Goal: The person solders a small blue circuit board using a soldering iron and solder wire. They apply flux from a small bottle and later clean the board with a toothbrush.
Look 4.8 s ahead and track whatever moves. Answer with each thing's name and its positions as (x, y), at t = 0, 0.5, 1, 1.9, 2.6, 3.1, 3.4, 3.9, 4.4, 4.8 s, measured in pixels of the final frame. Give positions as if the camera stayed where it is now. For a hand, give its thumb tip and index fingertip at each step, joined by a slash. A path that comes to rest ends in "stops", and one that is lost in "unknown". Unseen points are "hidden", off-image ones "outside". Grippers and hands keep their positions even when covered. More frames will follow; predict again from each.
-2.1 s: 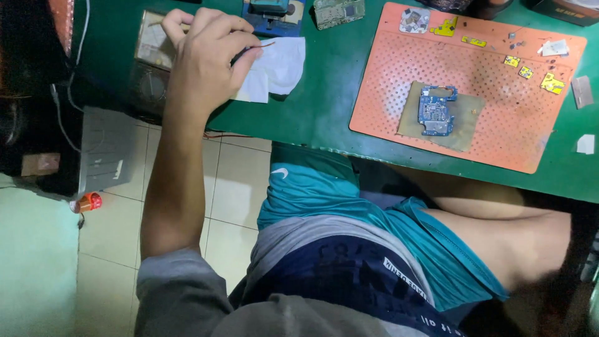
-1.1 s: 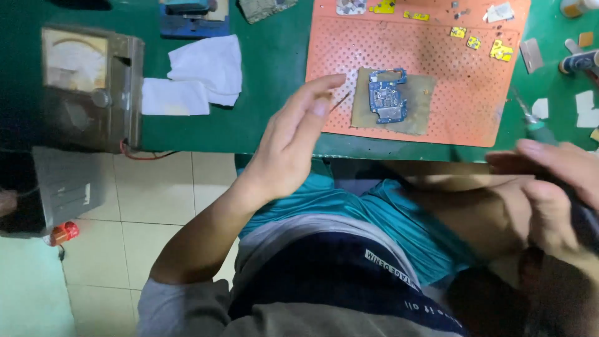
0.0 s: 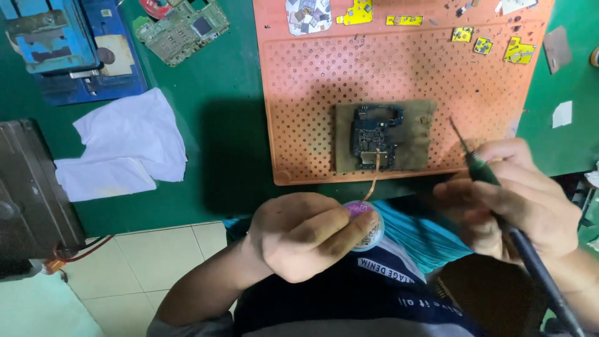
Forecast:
round teal spool of copper desoldering wick: (360, 226) (365, 213) stops
soldering iron with green and black handle: (505, 217) (451, 213) (446, 214) (447, 212) (445, 212) (441, 217) (440, 217) (439, 221) stops
left hand: (371, 218)/(369, 214) (372, 204)/(374, 205) (378, 209)/(376, 205) (380, 208)/(378, 204) (379, 210)/(379, 204) (378, 212)/(378, 207) stops
right hand: (468, 225)/(451, 191) (421, 210)/(425, 182) (409, 198)/(410, 185) (415, 205)/(418, 178) (412, 202)/(413, 177) (406, 202)/(405, 178) stops

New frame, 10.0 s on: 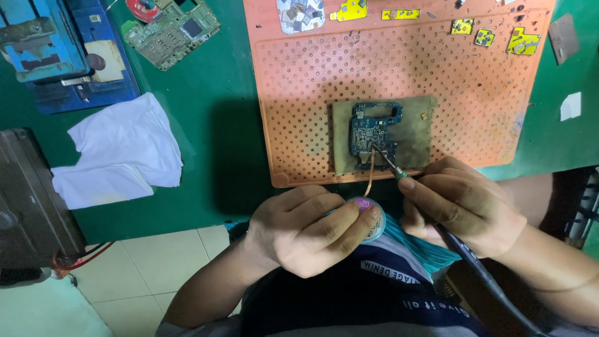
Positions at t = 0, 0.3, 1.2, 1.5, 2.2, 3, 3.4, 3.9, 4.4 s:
round teal spool of copper desoldering wick: (363, 219) (363, 219) (364, 219) (364, 219) (364, 220) (364, 221) (364, 220) (345, 228) (324, 227)
soldering iron with green and black handle: (437, 224) (437, 224) (438, 222) (439, 224) (439, 224) (439, 225) (439, 223) (491, 201) (428, 157)
left hand: (377, 219)/(374, 213) (377, 216)/(376, 212) (378, 215)/(377, 211) (378, 216)/(376, 213) (376, 216)/(376, 212) (375, 216)/(376, 213) (377, 215)/(376, 214) (358, 215)/(353, 219) (334, 218)/(332, 219)
right hand: (403, 208)/(403, 185) (402, 208)/(404, 184) (403, 207)/(407, 182) (404, 208)/(407, 185) (403, 205)/(406, 183) (402, 208)/(404, 185) (404, 208)/(407, 185) (447, 194)/(450, 166) (360, 194)/(407, 138)

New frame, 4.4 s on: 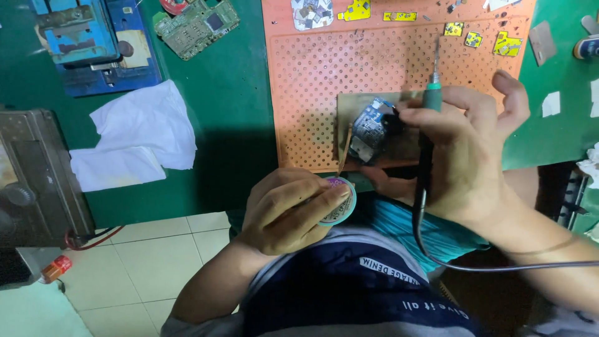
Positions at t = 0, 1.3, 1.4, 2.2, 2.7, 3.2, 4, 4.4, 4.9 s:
round teal spool of copper desoldering wick: (332, 200) (375, 189) stops
soldering iron with green and black handle: (428, 139) (462, 202) (457, 199) (448, 189) stops
small blue circuit board: (373, 131) (392, 125) stops
left hand: (340, 195)/(341, 189) (374, 187)/(377, 174) stops
right hand: (365, 175)/(408, 121) (430, 203)/(437, 171) (425, 192)/(428, 168) (414, 176)/(418, 156) (413, 175)/(415, 157) stops

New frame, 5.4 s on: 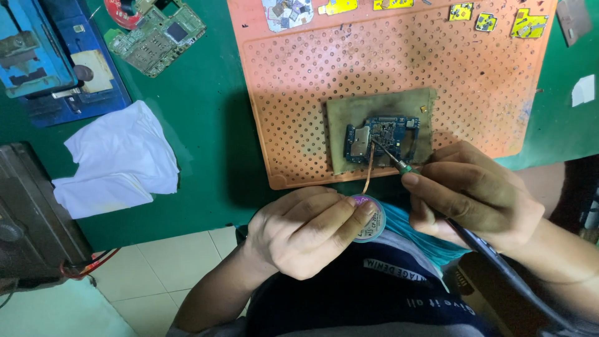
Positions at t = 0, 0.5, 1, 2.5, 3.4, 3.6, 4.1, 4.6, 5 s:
round teal spool of copper desoldering wick: (363, 216) (363, 216) (363, 217) (341, 226) (363, 218) stops
soldering iron with green and black handle: (445, 215) (445, 215) (445, 216) (413, 174) (453, 218) (454, 216) (448, 216) stops
small blue circuit board: (381, 140) (381, 140) (381, 140) (370, 151) stops
left hand: (365, 213)/(368, 205) (365, 214)/(368, 202) (366, 215)/(367, 207) (350, 216)/(345, 212) (370, 212)/(368, 206) stops
right hand: (406, 195)/(408, 179) (406, 192)/(407, 178) (409, 188)/(405, 178) (376, 183)/(389, 150) (418, 207)/(417, 179) (418, 205)/(417, 179) (414, 203)/(409, 181) stops

